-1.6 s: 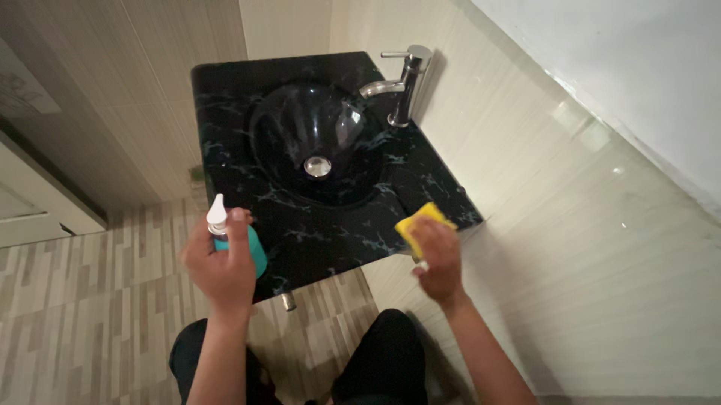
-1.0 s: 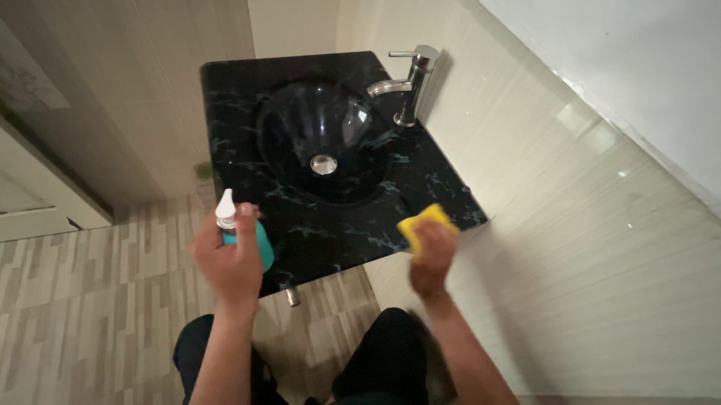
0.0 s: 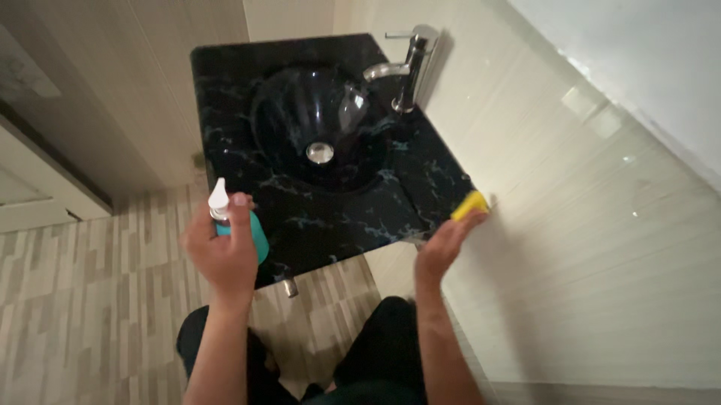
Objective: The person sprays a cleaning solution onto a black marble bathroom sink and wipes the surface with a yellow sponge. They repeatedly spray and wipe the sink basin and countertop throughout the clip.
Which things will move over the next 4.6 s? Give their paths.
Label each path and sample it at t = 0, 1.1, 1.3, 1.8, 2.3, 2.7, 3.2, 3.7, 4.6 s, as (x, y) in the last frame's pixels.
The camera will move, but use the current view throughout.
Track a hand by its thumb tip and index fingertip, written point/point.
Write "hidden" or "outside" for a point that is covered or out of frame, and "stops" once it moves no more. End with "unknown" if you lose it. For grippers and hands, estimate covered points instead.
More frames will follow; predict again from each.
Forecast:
yellow sponge: (470, 207) (356, 257) (338, 258) (358, 247) (321, 257) (337, 249) (257, 274) (267, 275) (272, 256)
teal pump bottle: (241, 231) (240, 235) (237, 235) (233, 233) (295, 202) (285, 203) (285, 203) (285, 203) (381, 196)
left hand: (237, 195)/(242, 199) (241, 197)/(239, 209) (236, 197)/(237, 206) (237, 198)/(233, 220) (312, 195)/(295, 163) (245, 262)/(243, 249) (264, 296)/(272, 256) (264, 300)/(282, 259) (254, 269)/(276, 229)
right hand: (452, 222)/(478, 210) (356, 293)/(365, 259) (337, 276)/(342, 253) (362, 264)/(359, 244) (337, 268)/(328, 248) (346, 262)/(341, 243) (292, 273)/(283, 265) (262, 211)/(310, 138) (373, 175)/(389, 148)

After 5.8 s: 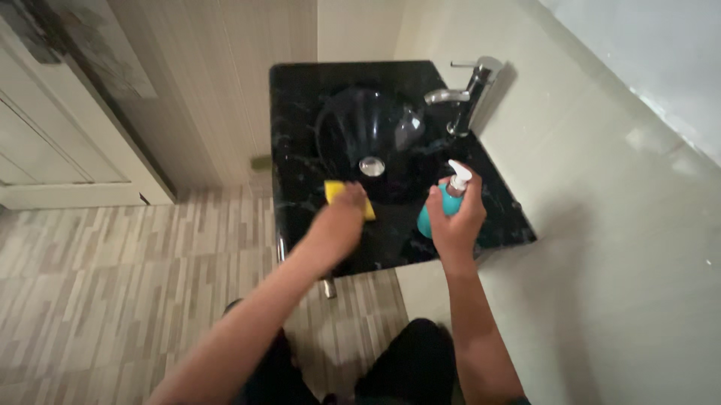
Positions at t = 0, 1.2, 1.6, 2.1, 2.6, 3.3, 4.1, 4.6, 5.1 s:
yellow sponge: (348, 199) (333, 170) (321, 148) (375, 200) (383, 206) (342, 232) (293, 186) (300, 195) (292, 189)
teal pump bottle: (443, 206) (447, 212) (479, 205) (487, 199) (485, 197) (488, 201) (491, 200) (488, 202) (483, 203)
left hand: (351, 211)/(357, 190) (347, 189)/(347, 187) (337, 165)/(334, 164) (377, 215)/(381, 212) (389, 224)/(399, 208) (332, 251)/(355, 224) (299, 198)/(311, 177) (304, 213)/(320, 191) (299, 204)/(311, 181)
right hand: (436, 186)/(455, 164) (439, 195)/(458, 172) (471, 188)/(495, 169) (483, 180)/(508, 162) (480, 181)/(506, 162) (483, 182)/(508, 161) (487, 180)/(511, 162) (483, 182)/(510, 164) (480, 182)/(505, 163)

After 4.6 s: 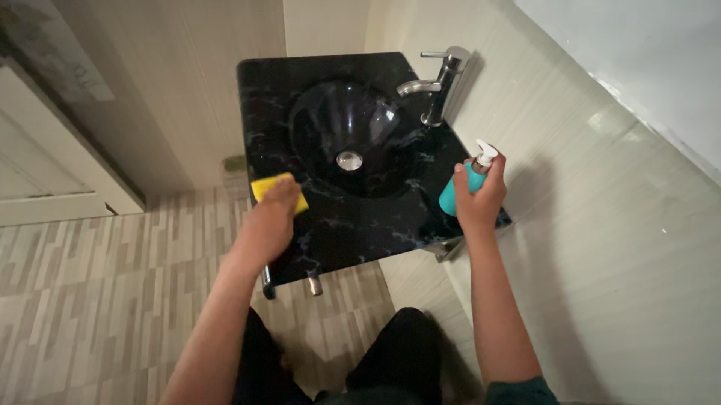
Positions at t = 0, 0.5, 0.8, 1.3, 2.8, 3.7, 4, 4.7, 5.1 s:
yellow sponge: (279, 194) (271, 188) (319, 206) (299, 233) (247, 165) (269, 133) (278, 136) (279, 143) (271, 151)
teal pump bottle: (465, 186) (461, 187) (460, 185) (459, 185) (450, 179) (450, 179) (449, 176) (452, 181) (453, 181)
left hand: (285, 211)/(299, 189) (279, 204)/(290, 178) (318, 226)/(334, 203) (299, 252)/(314, 224) (243, 172)/(238, 150) (283, 140)/(285, 124) (289, 149)/(290, 139) (277, 154)/(271, 151) (288, 171)/(276, 161)
right hand: (459, 166)/(483, 147) (456, 167)/(479, 146) (455, 167)/(478, 146) (457, 166)/(480, 145) (448, 162)/(469, 142) stops

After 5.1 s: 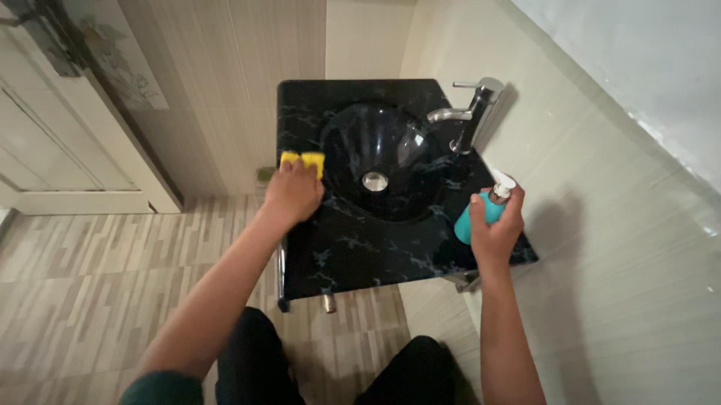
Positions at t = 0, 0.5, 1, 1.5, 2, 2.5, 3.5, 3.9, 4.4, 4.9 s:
yellow sponge: (303, 164) (315, 182) (310, 179) (307, 197) (290, 236) (302, 220) (303, 180) (296, 148) (318, 134) (316, 130)
teal pump bottle: (481, 214) (480, 212) (481, 216) (481, 216) (482, 218) (481, 213) (492, 198) (515, 161) stops
left hand: (317, 184)/(307, 174) (350, 210)/(326, 182) (353, 195)/(326, 179) (348, 216)/(325, 193) (328, 257)/(301, 227) (343, 248)/(316, 213) (350, 209)/(315, 181) (325, 176)/(309, 148) (290, 139)/(307, 119) (264, 122)/(283, 95)
right hand: (475, 196)/(500, 176) (477, 196)/(503, 177) (476, 199)/(501, 180) (477, 200)/(504, 182) (479, 200)/(504, 180) (477, 196)/(502, 179) (480, 181)/(507, 179) (478, 188)/(506, 193) (322, 165)/(321, 146) (274, 145)/(312, 125)

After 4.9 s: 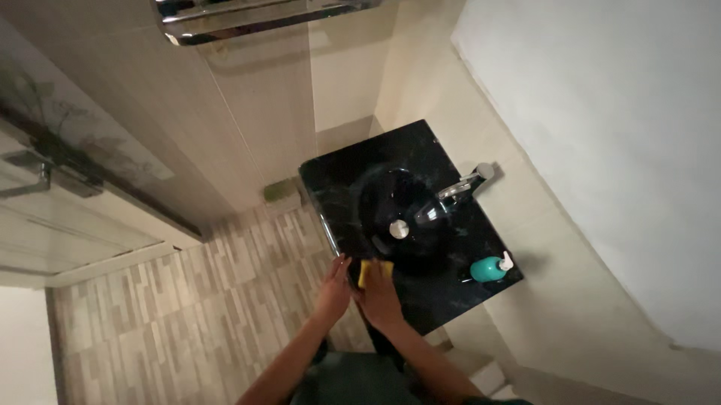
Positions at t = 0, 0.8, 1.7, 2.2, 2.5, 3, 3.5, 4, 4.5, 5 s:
yellow sponge: (376, 272) (372, 262) (374, 263) (374, 275) (378, 280) (352, 228) (362, 248) (413, 271) (423, 275) (430, 273)
left hand: (346, 281)/(350, 258) (340, 275)/(344, 253) (339, 272)/(344, 248) (348, 266)/(352, 244) (340, 235)/(344, 214) (316, 195)/(322, 177) (323, 197)/(331, 180) (354, 209)/(361, 189) (383, 234)/(389, 215) (374, 215)/(384, 199)
right hand: (356, 292)/(371, 266) (344, 285)/(364, 257) (345, 290)/(365, 256) (349, 305)/(366, 270) (350, 309)/(371, 272) (318, 249)/(344, 223) (330, 259)/(359, 241) (379, 277)/(412, 262) (392, 286)/(421, 266) (396, 270)/(427, 266)

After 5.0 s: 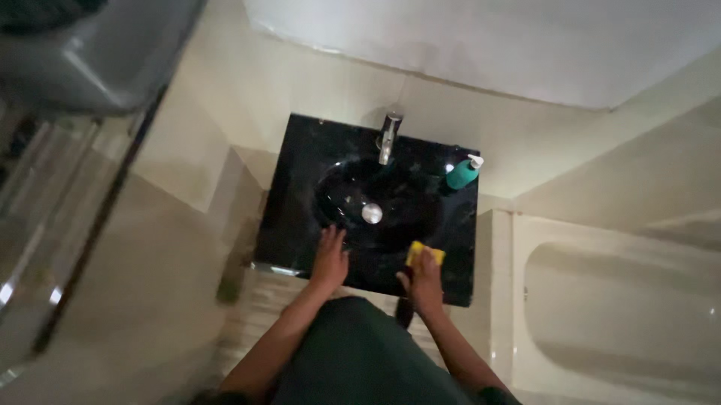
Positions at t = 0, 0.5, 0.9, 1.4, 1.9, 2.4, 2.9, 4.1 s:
yellow sponge: (426, 255) (326, 242) (301, 224) (294, 194) (299, 193) (302, 149) (271, 145) (282, 118)
teal pump bottle: (463, 173) (463, 173) (463, 173) (463, 173) (467, 181) (410, 170) (370, 154) (369, 144)
left hand: (345, 253)/(340, 231) (309, 255)/(313, 234) (307, 247)/(306, 225) (325, 223)/(303, 193) (333, 222)/(308, 189) (333, 176)/(310, 145) (298, 173)/(280, 141) (302, 143)/(287, 112)
right hand: (399, 277)/(419, 251) (298, 267)/(310, 242) (300, 256)/(299, 233) (394, 220)/(399, 200) (458, 165)/(479, 154) (395, 136)/(426, 110) (344, 107)/(367, 81) (346, 93)/(368, 71)

